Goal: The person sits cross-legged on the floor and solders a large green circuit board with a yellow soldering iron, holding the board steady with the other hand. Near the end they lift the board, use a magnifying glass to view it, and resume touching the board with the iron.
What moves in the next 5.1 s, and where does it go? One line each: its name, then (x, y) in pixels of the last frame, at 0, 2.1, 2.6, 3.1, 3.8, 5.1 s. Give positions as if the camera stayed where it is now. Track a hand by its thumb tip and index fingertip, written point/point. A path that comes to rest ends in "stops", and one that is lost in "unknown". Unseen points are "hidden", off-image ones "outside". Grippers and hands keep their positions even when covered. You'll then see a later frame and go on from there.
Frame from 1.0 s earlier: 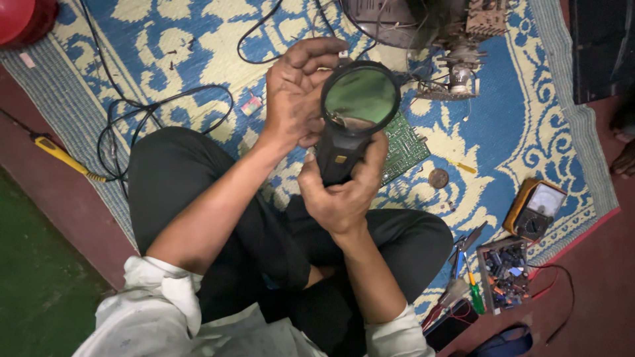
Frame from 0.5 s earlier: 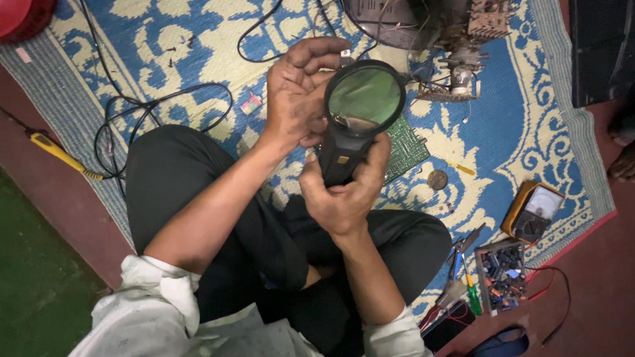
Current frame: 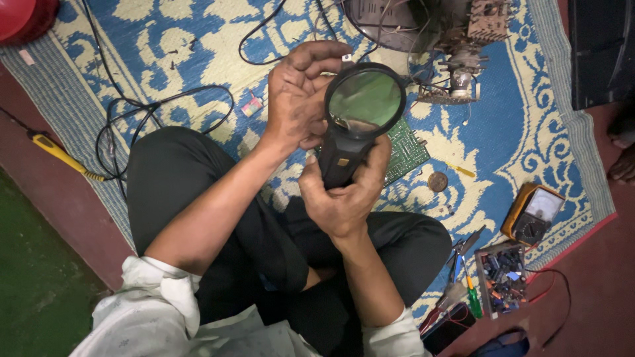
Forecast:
black magnifying glass: (356, 122) (502, 194) stops
yellow soldering iron: (54, 150) (54, 150) (54, 150) (56, 138) (57, 129) (509, 294)
small transistor with metal tab: (347, 60) (363, 199) hidden hidden hidden hidden
left hand: (342, 82)/(339, 50) (356, 200)/(352, 188) (305, 190)/(304, 171) unknown
right hand: (312, 159)/(350, 121) (371, 216)/(372, 202) (445, 168)/(440, 165) (499, 176)/(504, 171) (176, 268)/(143, 245) (513, 306)/(509, 299)

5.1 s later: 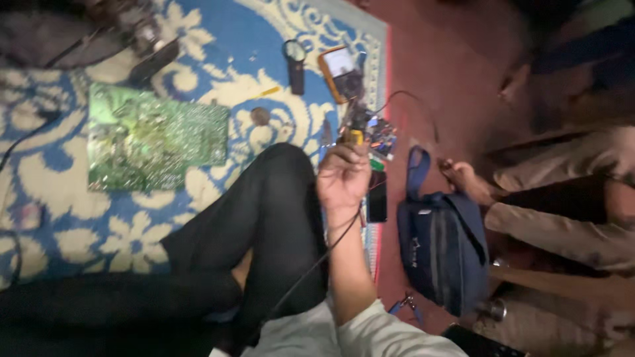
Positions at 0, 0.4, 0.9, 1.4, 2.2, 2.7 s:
yellow soldering iron: (357, 135) (330, 125) (256, 119) (290, 112) (304, 125) (252, 168)
left hand: (360, 169)/(350, 145) (168, 314)/(171, 280) (189, 196)/(191, 197) (181, 190)/(191, 188) (217, 317)/(215, 310) (180, 194)/(183, 189)
right hand: (364, 140)/(355, 139) (346, 128)/(331, 120) (251, 110)/(253, 119) (285, 108)/(289, 112) (297, 118)/(298, 117) (258, 159)/(257, 154)

